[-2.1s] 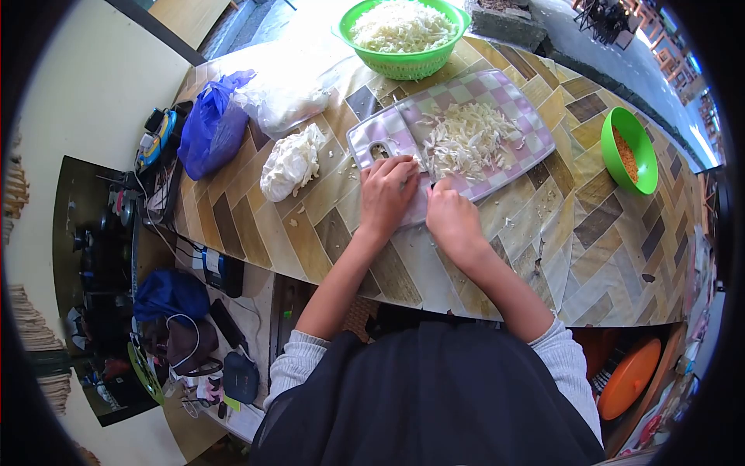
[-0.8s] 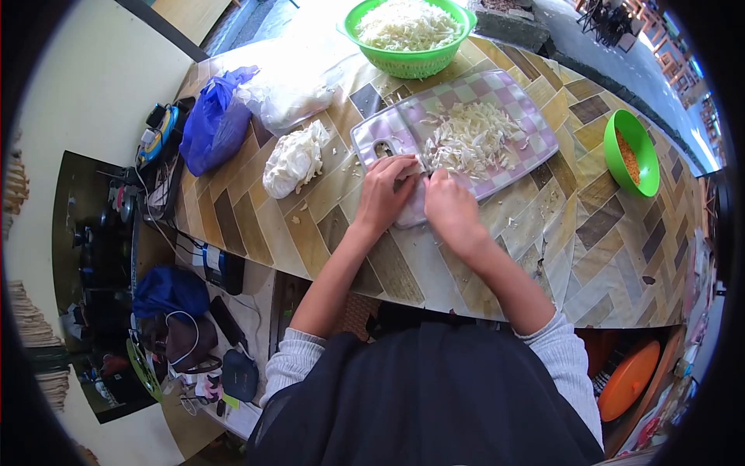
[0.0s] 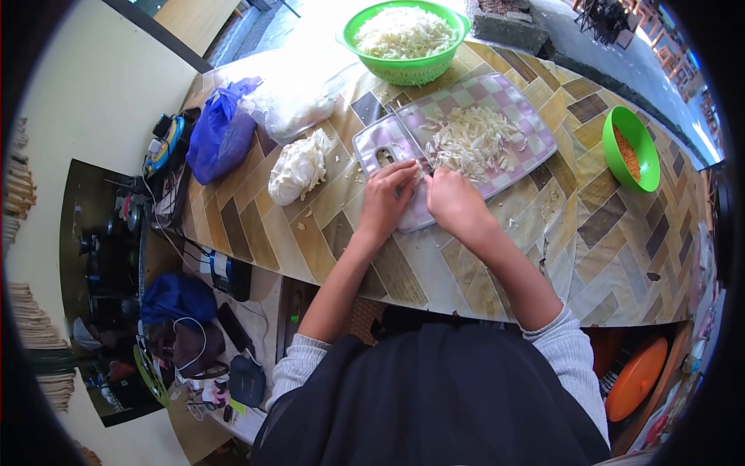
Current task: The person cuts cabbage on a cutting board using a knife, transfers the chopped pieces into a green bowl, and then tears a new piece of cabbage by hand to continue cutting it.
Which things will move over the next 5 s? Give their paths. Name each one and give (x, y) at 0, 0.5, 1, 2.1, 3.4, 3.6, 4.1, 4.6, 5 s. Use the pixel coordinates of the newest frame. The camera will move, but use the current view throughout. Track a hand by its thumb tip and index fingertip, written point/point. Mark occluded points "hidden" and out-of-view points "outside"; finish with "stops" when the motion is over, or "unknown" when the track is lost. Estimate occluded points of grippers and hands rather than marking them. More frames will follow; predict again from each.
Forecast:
kitchen knife with black and wooden handle: (417, 149) (418, 156) (426, 165) (420, 164) (412, 156) (419, 162) (424, 177) (425, 185) (414, 168)
right hand: (427, 179)/(440, 182) (424, 183)/(440, 188) (436, 192)/(450, 200) (426, 195)/(440, 201) (422, 180)/(435, 184) (425, 186)/(441, 191) (429, 206)/(446, 210) (432, 215)/(449, 217) (422, 195)/(438, 198)

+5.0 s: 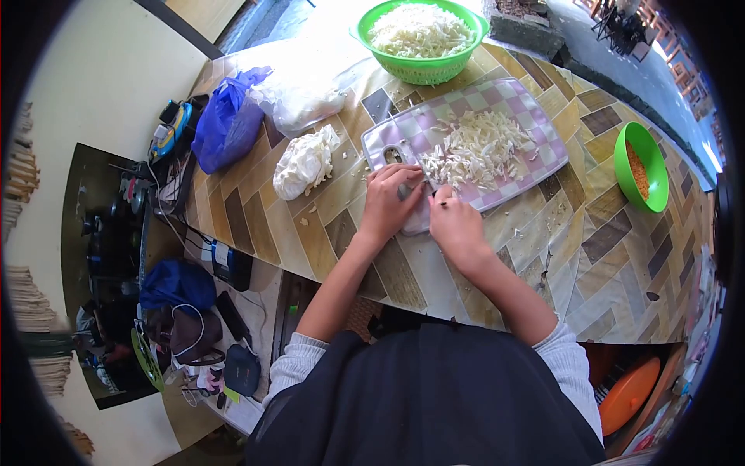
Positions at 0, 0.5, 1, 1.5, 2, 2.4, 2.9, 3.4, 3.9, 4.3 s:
kitchen knife with black and wooden handle: (423, 170) (460, 173) (454, 187) (452, 173) (447, 174) (442, 176) (436, 168) (428, 151) (445, 154) (435, 165)
left hand: (422, 186)/(418, 174) (437, 183)/(433, 172) (433, 193)/(437, 182) (431, 191)/(433, 181) (431, 191)/(432, 178) (431, 193)/(434, 179) (430, 191)/(432, 178) (429, 189)/(427, 174) stops
right hand: (429, 199)/(444, 202) (478, 202)/(487, 197) (471, 220)/(478, 209) (473, 205)/(472, 172) (469, 212)/(464, 178) (466, 220)/(458, 181) (461, 215)/(455, 177) (449, 199)/(446, 164) (464, 188)/(463, 165) (465, 210)/(453, 172)

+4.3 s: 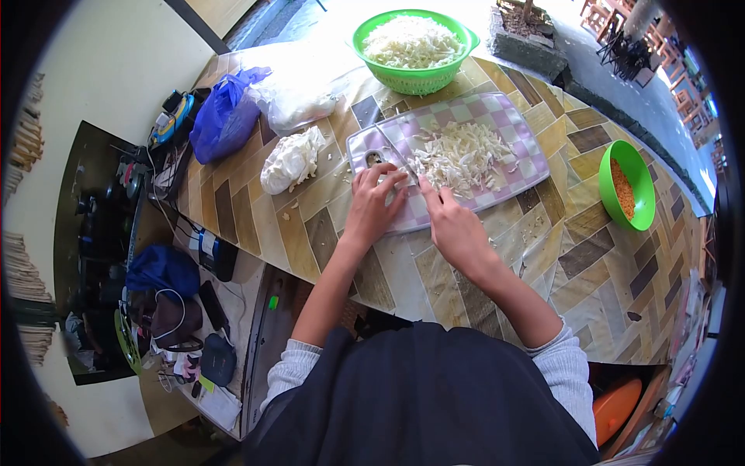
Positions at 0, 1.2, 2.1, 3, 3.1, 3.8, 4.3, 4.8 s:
right hand: (438, 215)/(429, 178) (431, 215)/(425, 176) (421, 226)/(417, 187) (429, 205)/(428, 174) (426, 209)/(425, 177) (424, 205)/(424, 171) (433, 226)/(426, 182) (422, 210)/(415, 171)

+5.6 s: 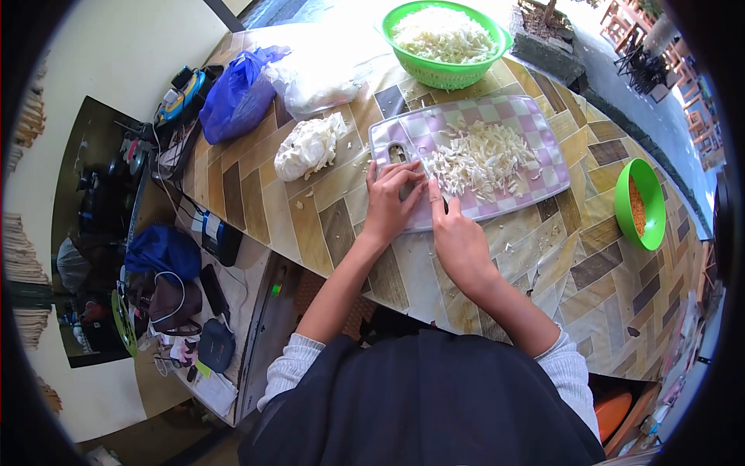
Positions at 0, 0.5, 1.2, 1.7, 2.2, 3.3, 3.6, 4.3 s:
kitchen knife with black and wooden handle: (428, 177) (431, 167) (428, 165) (426, 172) (426, 172) (418, 169) (426, 179) (505, 162)
left hand: (422, 187)/(419, 179) (422, 185)/(420, 176) (423, 186)/(419, 178) (421, 184)/(421, 177) (420, 185)/(419, 180) (417, 183)/(412, 180) (418, 185)/(414, 180) (457, 169)/(453, 151)
right hand: (447, 223)/(439, 179) (445, 206)/(446, 165) (439, 208)/(441, 167) (434, 219)/(437, 179) (434, 224)/(439, 181) (429, 214)/(428, 171) (440, 229)/(438, 187) (522, 214)/(517, 181)

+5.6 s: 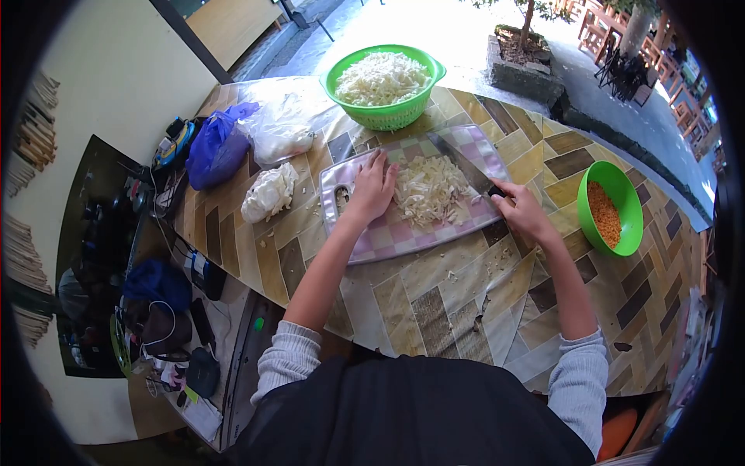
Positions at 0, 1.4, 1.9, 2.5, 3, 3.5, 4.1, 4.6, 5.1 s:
kitchen knife with black and wooden handle: (474, 175) (480, 193) (466, 201) (449, 211) (419, 97) (404, 72) (424, 85) (430, 171) (420, 173)
bunch of shredded cabbage: (432, 190) (434, 185) (432, 178) (416, 175) (381, 72) stops
left hand: (393, 165)/(382, 150) (437, 187)/(411, 159) (436, 181)/(415, 152) (416, 189)/(398, 158) (386, 84)/(366, 63) (383, 75)/(361, 52) (350, 108)/(343, 89) (354, 193)/(350, 186) (343, 219)/(340, 210)
right hand: (495, 199)/(491, 179) (495, 208)/(499, 203) (481, 211)/(485, 211) (465, 223)/(470, 225) (436, 105)/(447, 111) (431, 90)/(428, 77) (462, 114)/(464, 99) (466, 194)/(464, 175) (453, 192)/(452, 177)

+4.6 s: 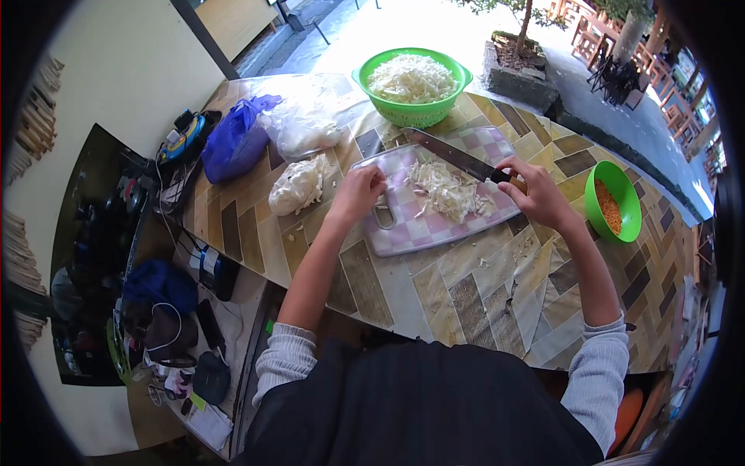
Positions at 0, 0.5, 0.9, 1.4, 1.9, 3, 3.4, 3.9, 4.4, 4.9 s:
kitchen knife with black and wooden handle: (471, 164) (461, 166) (468, 154) (475, 171) (504, 190) (480, 185) (461, 89) (444, 51) (447, 51) (448, 58)
bunch of shredded cabbage: (447, 190) (447, 190) (447, 190) (447, 190) (456, 188) (453, 166) (428, 77) (417, 71) stops
left hand: (389, 186)/(384, 180) (379, 211)/(375, 203) (400, 180)/(395, 178) (411, 174)/(404, 158) (466, 191)/(435, 160) (458, 156)/(445, 132) (429, 60)/(416, 45) (400, 38)/(397, 37) (428, 68)/(411, 43) (429, 82)/(420, 58)
right hand: (504, 186)/(501, 169) (490, 184)/(488, 171) (498, 175)/(497, 164) (510, 184)/(506, 171) (521, 209)/(519, 192) (496, 206)/(492, 186) (483, 107)/(477, 96) (466, 72)/(462, 58) (470, 72)/(466, 59) (473, 77)/(470, 64)

